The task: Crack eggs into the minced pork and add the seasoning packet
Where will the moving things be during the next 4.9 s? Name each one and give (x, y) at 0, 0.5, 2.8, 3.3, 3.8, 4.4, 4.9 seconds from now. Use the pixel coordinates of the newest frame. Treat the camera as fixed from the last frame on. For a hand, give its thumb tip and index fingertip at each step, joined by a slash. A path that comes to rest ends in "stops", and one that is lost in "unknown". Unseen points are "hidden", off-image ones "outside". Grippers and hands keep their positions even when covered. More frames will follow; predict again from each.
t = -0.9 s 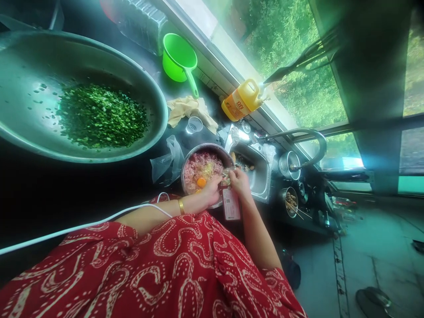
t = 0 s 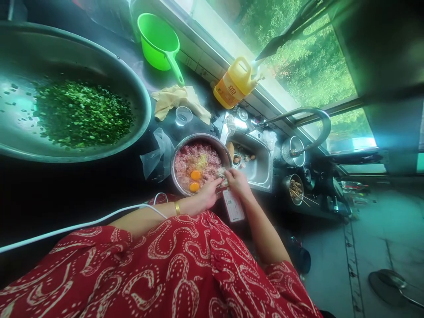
small seasoning packet box: (233, 203) (230, 200) (228, 187) (227, 183) (228, 180) (237, 201) (235, 209)
left hand: (222, 179)/(221, 177) (220, 176)/(220, 175) (223, 162)/(223, 162) (221, 159)/(223, 158) (220, 153)/(222, 154) (225, 179)/(225, 177) (222, 188)/(221, 186)
right hand: (226, 171)/(225, 177) (227, 168)/(226, 175) (225, 160)/(222, 162) (223, 156)/(221, 160) (218, 152)/(217, 156) (226, 170)/(225, 175) (222, 175)/(221, 180)

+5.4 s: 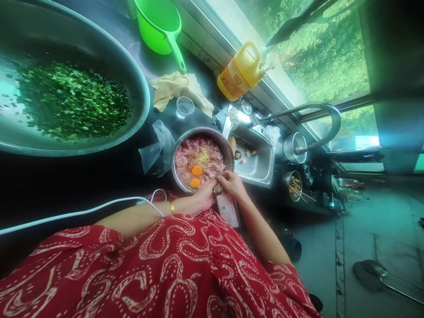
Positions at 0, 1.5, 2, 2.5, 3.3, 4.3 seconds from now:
small seasoning packet box: (227, 208) (225, 205) (224, 204) (221, 203) stops

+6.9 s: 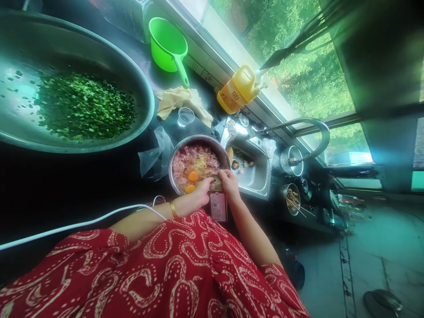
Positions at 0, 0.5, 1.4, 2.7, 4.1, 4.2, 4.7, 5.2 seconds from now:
small seasoning packet box: (218, 204) (218, 204) (218, 203) (227, 199) outside outside outside outside
left hand: (215, 179)/(216, 179) (217, 178)/(214, 178) (216, 178)/(215, 177) (229, 190)/(226, 191) outside outside outside outside
right hand: (219, 171)/(218, 174) (215, 173)/(217, 176) (216, 174)/(216, 177) (223, 206)/(224, 197) outside outside outside outside

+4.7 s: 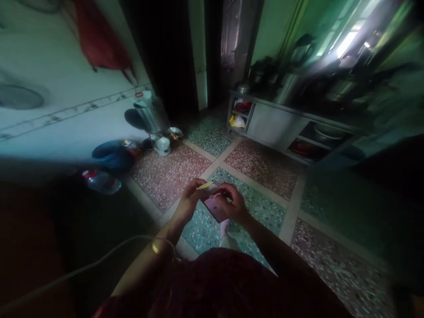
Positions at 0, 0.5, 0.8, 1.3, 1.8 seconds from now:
small seasoning packet box: (215, 202) (209, 118) (200, 99) (206, 82) (202, 69)
left hand: (205, 189)/(204, 187) (203, 109)/(203, 112) (196, 91)/(197, 94) (205, 76)/(206, 79) (201, 65)/(202, 68)
right hand: (215, 197)/(215, 188) (208, 115)/(208, 112) (199, 98)/(200, 94) (207, 79)/(207, 78) (203, 68)/(203, 68)

